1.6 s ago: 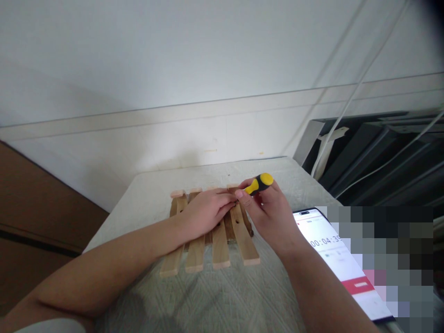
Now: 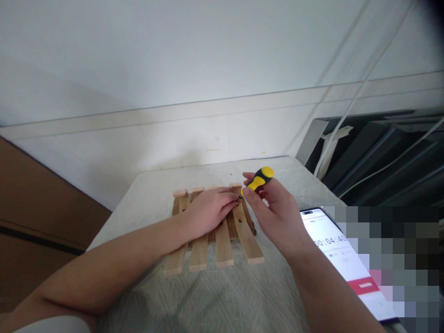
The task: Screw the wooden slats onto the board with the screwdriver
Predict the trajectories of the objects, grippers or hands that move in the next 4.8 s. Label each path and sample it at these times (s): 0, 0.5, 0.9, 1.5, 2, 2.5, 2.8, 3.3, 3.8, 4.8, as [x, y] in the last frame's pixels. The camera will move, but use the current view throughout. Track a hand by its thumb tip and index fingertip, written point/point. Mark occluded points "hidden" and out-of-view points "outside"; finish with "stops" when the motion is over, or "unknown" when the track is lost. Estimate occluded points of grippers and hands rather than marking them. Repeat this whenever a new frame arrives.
yellow and black screwdriver: [257, 181] [257, 182] [254, 181] [257, 183] [251, 180] [260, 183] [262, 186] [258, 186] [252, 186] [247, 195]
right hand: [246, 189]/[242, 178] [243, 190]/[243, 189] [242, 191]/[241, 191] [244, 192]/[241, 181] [248, 191]/[246, 182] [244, 190]/[246, 181] [249, 192]/[243, 181] [246, 193]/[242, 190] [241, 194]/[245, 187] [238, 201]/[237, 193]

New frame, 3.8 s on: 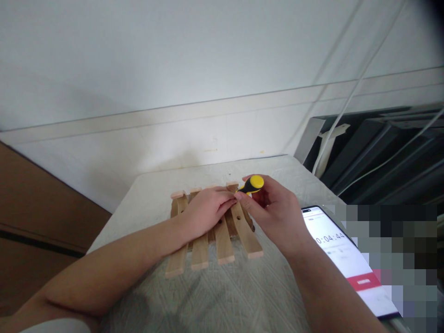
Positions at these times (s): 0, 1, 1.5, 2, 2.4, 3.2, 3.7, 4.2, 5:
yellow and black screwdriver: [250, 186] [245, 195] [263, 193] [252, 186] [259, 180] [261, 178] [272, 176] [275, 176] [253, 191]
left hand: [237, 200]/[237, 205] [234, 201]/[238, 206] [237, 203]/[237, 204] [237, 203]/[237, 205] [236, 206]/[239, 201] [238, 208]/[242, 202] [236, 203]/[240, 203] [243, 214]/[244, 219] [237, 216]/[235, 218]
right hand: [239, 194]/[243, 186] [236, 201]/[236, 193] [237, 195]/[242, 191] [237, 193]/[243, 187] [248, 185]/[251, 185] [248, 184]/[251, 185] [259, 178]/[258, 180] [267, 172]/[263, 181] [246, 199]/[250, 210]

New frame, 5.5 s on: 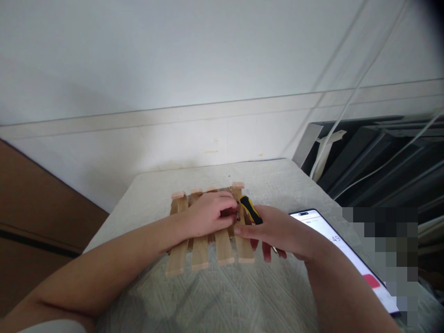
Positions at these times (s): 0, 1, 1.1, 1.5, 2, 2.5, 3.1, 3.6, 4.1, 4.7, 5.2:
yellow and black screwdriver: [252, 212] [254, 208] [256, 205] [260, 201] [265, 198] [256, 209] [256, 207] [255, 207] [255, 199] [251, 198] [250, 199]
curved wooden slat: [242, 231] [245, 227] [245, 224] [246, 216] [249, 213] [244, 227] [245, 228] [246, 229] [247, 229] [244, 230] [245, 232]
left hand: [235, 216]/[235, 218] [235, 213]/[235, 216] [236, 211]/[235, 214] [233, 201]/[234, 205] [234, 202]/[234, 206] [238, 211]/[237, 214] [238, 216]/[236, 218] stops
right hand: [236, 230]/[241, 234] [238, 225]/[244, 229] [241, 221]/[246, 225] [246, 216]/[252, 221] [250, 214]/[256, 217] [242, 226]/[247, 230] [242, 226]/[244, 227] [241, 226]/[243, 226] [238, 206]/[250, 216] [239, 213]/[242, 216] [239, 214]/[242, 214]

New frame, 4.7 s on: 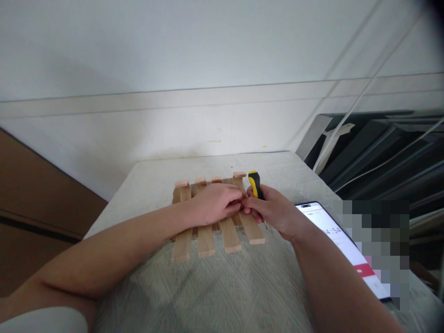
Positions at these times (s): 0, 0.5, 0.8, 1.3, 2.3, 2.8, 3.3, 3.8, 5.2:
yellow and black screwdriver: [256, 188] [255, 189] [254, 189] [272, 185] [273, 172] [266, 176] [265, 175] [267, 176] [272, 177]
right hand: [243, 202]/[246, 205] [243, 203]/[246, 204] [241, 203]/[247, 205] [261, 182]/[265, 190] [259, 180]/[259, 179] [253, 187]/[255, 184] [251, 186]/[252, 185] [253, 186]/[256, 185] [256, 185]/[259, 184]

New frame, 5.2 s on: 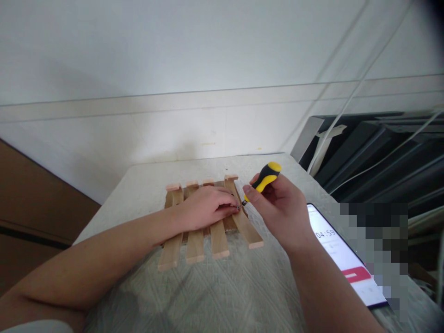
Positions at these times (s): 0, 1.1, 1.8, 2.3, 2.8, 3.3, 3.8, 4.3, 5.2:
yellow and black screwdriver: [263, 179] [253, 175] [247, 175] [248, 177] [253, 180] [246, 183] [233, 186] [240, 184] [253, 177]
right hand: [247, 188]/[250, 187] [238, 189]/[236, 176] [243, 185]/[237, 184] [238, 191]/[243, 187] [239, 188]/[245, 188] [238, 192]/[244, 190] [246, 196]/[236, 185] [233, 196]/[242, 193] [240, 188]/[238, 186]

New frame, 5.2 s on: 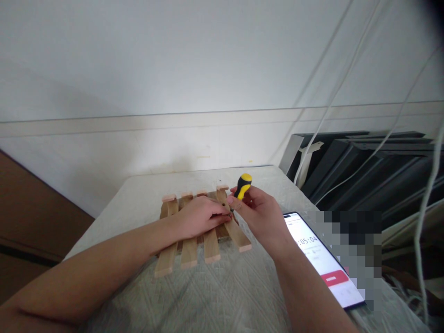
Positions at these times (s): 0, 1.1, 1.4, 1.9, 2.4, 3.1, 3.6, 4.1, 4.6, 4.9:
yellow and black screwdriver: [241, 189] [236, 185] [236, 184] [239, 185] [240, 189] [227, 192] [230, 186] [236, 186] [250, 194] [246, 193]

